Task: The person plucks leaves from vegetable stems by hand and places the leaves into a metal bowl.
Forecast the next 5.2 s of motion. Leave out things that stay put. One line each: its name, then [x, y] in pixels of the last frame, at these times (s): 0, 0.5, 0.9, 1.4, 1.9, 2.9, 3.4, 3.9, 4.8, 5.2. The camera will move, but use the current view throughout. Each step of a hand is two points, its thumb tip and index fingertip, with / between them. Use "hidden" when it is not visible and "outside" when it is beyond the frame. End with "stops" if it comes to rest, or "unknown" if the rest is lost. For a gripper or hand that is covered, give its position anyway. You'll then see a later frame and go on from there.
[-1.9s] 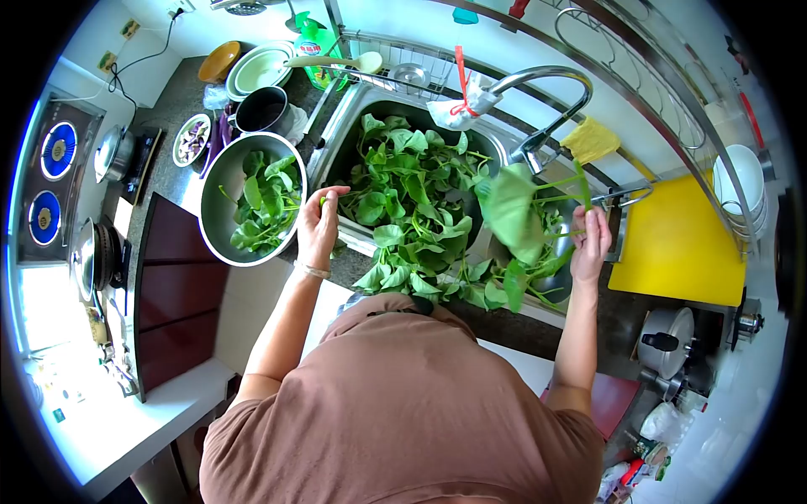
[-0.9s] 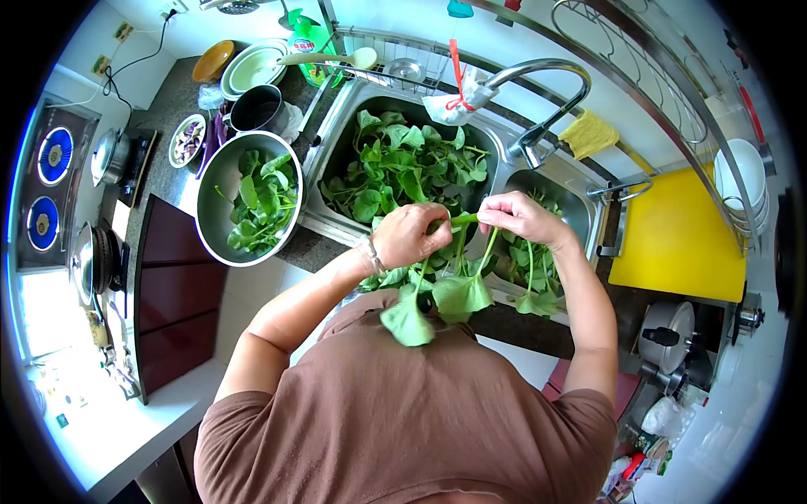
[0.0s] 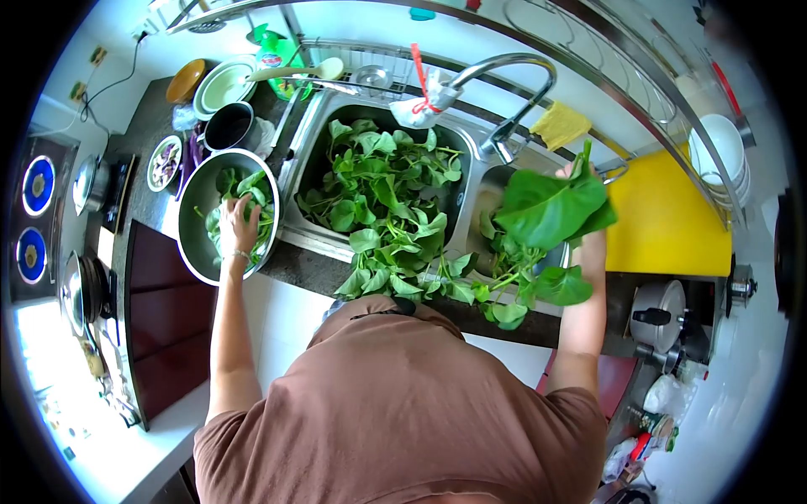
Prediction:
leafy vegetable stem: [561, 214] [519, 220] [503, 221] [497, 219] [488, 225] [565, 231] [499, 240] [492, 273] [486, 260] [549, 261]
green leaf with stalk: hidden [448, 258] [413, 276] [392, 232] [428, 288] [214, 218] [209, 229] hidden hidden hidden
broad green leaf: hidden hidden hidden hidden hidden hidden hidden [458, 235] [354, 210] [316, 201]
left hand: [256, 208]/[248, 197] [361, 201]/[367, 193] [436, 223]/[446, 238] [382, 173]/[391, 185] [452, 228]/[451, 222] [232, 211]/[220, 193] [475, 235]/[483, 228] [459, 257]/[462, 251] [454, 271]/[457, 261] [301, 177]/[312, 168]
right hand: [586, 168]/[572, 169] [518, 180]/[506, 199] [490, 194]/[488, 213] [479, 196]/[475, 211] [466, 194]/[466, 196] [592, 191]/[582, 183] [489, 269]/[487, 255] [462, 295]/[450, 290] [475, 280]/[470, 271] [629, 241]/[623, 215]

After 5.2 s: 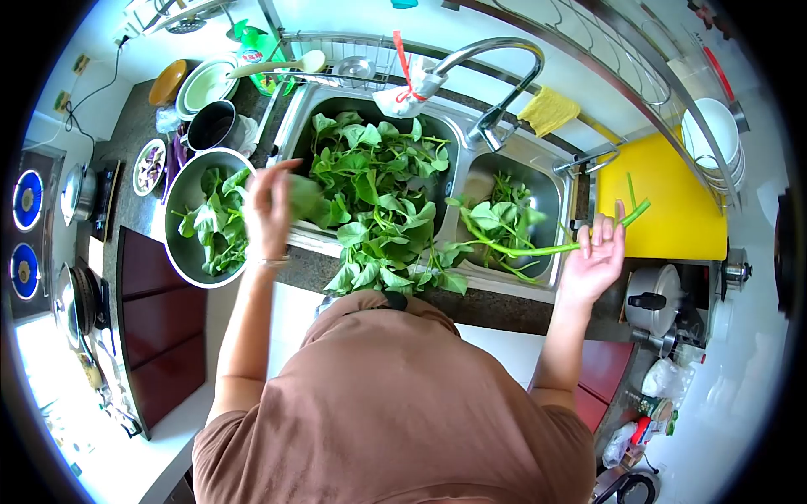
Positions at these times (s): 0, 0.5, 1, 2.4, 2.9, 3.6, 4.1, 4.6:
leafy vegetable stem: hidden hidden hidden [399, 215] [391, 196] [468, 171] [388, 241] [362, 243]
broad green leaf: [300, 197] [232, 208] [224, 208] hidden hidden hidden hidden hidden
green leafy sprig: hidden hidden hidden hidden hidden [417, 104] [313, 267] [276, 240]
left hand: [284, 173]/[294, 162] [247, 217]/[242, 200] [256, 210]/[252, 191] [237, 222]/[239, 202] [230, 220]/[234, 200] [276, 245]/[278, 224] [301, 254]/[302, 237] [327, 240]/[339, 219]
right hand: [624, 226]/[616, 200] [618, 220]/[613, 195] [631, 225]/[624, 201] [411, 200]/[412, 194] [435, 184]/[447, 155] [473, 161]/[467, 156] [394, 210]/[390, 222] [371, 232]/[373, 251]

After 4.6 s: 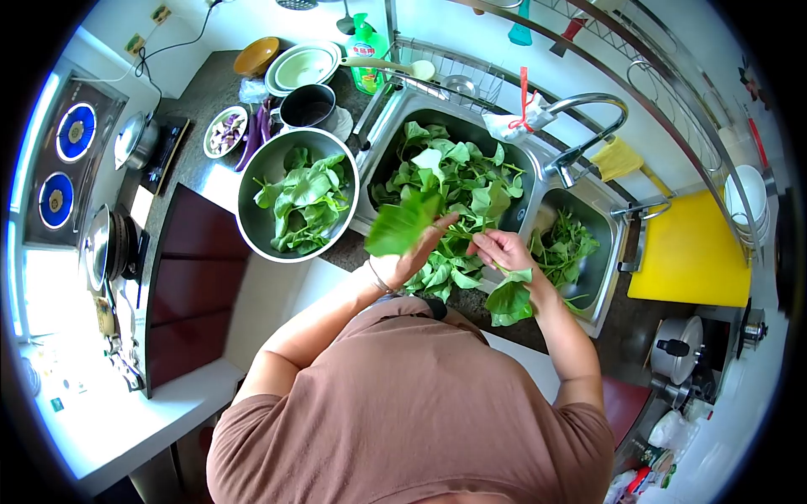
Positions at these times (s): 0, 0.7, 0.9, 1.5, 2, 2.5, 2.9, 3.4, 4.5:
leafy vegetable stem: [467, 246] [470, 232] [474, 237] [477, 228] [478, 242] [462, 221] [492, 228] [462, 236] [506, 228]
green leafy sprig: [401, 224] [410, 194] [406, 251] [403, 258] [400, 273] [375, 241] [286, 184] [288, 194] hidden
left hand: [437, 236]/[454, 219] [420, 196]/[419, 181] [409, 167]/[414, 171] [448, 238]/[451, 247] [458, 249]/[455, 245] [383, 165]/[390, 175] [304, 177]/[309, 167] [435, 216]/[441, 222] [317, 191]/[311, 175]
right hand: [474, 237]/[470, 256] [482, 230]/[471, 249] [494, 236]/[488, 236] [497, 226]/[494, 223] [473, 240]/[476, 234] [463, 207]/[459, 197] [498, 225]/[494, 211] [480, 223]/[481, 208] [502, 194]/[503, 213]

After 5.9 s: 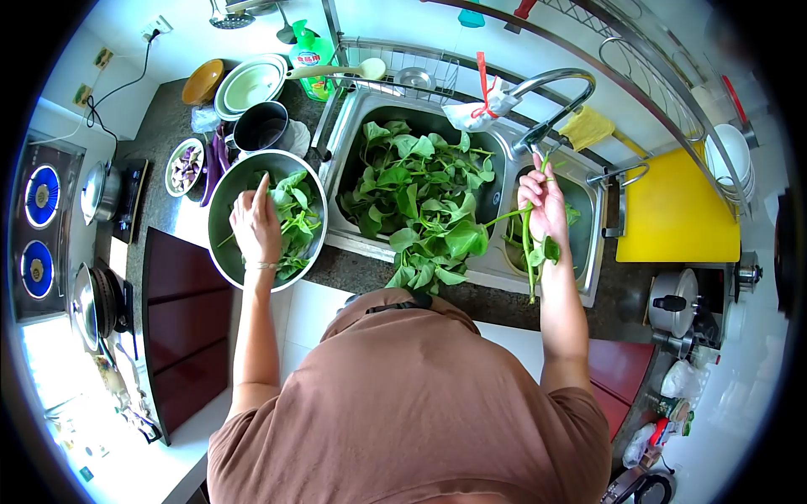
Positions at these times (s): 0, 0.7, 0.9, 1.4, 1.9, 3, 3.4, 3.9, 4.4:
leafy vegetable stem: [525, 229] [510, 227] [505, 235] [497, 233] [495, 241] [534, 241] hidden hidden hidden
leafy vegetable stem: hidden hidden hidden hidden hidden hidden hidden [415, 168] [412, 141]
heart-shaped green leaf: [467, 238] [457, 247] [461, 260] [469, 284] [432, 191] [260, 187] hidden hidden hidden
left hand: [270, 200]/[266, 177] [445, 260]/[455, 221] [449, 236]/[456, 246] [451, 224]/[462, 246] [424, 210]/[430, 221] [267, 197]/[269, 180] [275, 232]/[274, 221] [266, 247]/[258, 224] [286, 223]/[278, 200]
right hand: [552, 164]/[534, 156] [530, 161]/[515, 151] [524, 170]/[508, 161] [523, 157]/[501, 148] [488, 196]/[467, 199] [526, 225]/[540, 200] [449, 180]/[445, 175] [426, 186]/[415, 174] [445, 155]/[445, 144]

